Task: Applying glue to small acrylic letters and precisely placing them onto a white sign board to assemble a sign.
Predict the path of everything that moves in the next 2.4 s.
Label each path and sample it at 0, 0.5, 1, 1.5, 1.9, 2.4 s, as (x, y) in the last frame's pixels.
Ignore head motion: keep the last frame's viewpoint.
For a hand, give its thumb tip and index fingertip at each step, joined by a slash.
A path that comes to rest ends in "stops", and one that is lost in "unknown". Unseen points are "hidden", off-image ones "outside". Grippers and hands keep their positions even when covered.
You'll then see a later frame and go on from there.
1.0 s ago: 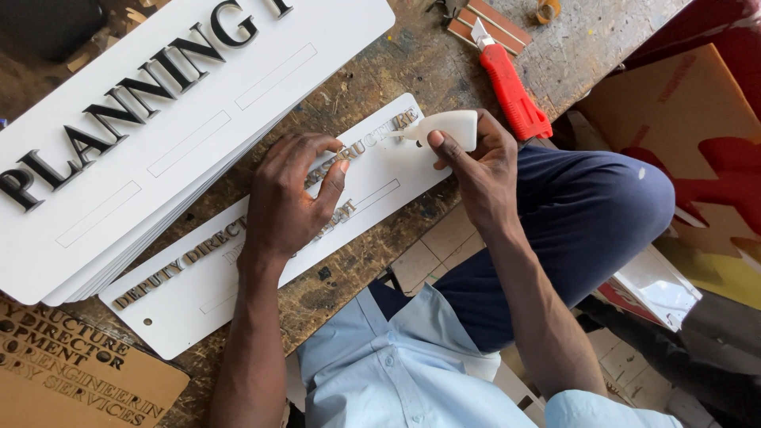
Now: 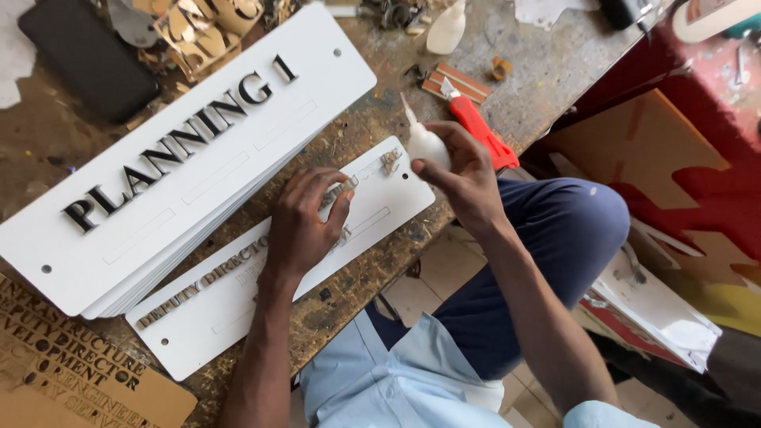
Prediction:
small white glue bottle: (427, 145) (394, 102) stops
left hand: (346, 192)/(345, 180) (353, 194)/(350, 182) (355, 190)/(355, 177) (361, 190)/(357, 178) (361, 187)/(355, 174) (354, 186)/(351, 173)
right hand: (409, 165)/(420, 128) (395, 120)/(408, 79) (369, 178)/(361, 170) (365, 184)/(361, 177) (369, 177)/(363, 169) (366, 173)/(361, 167)

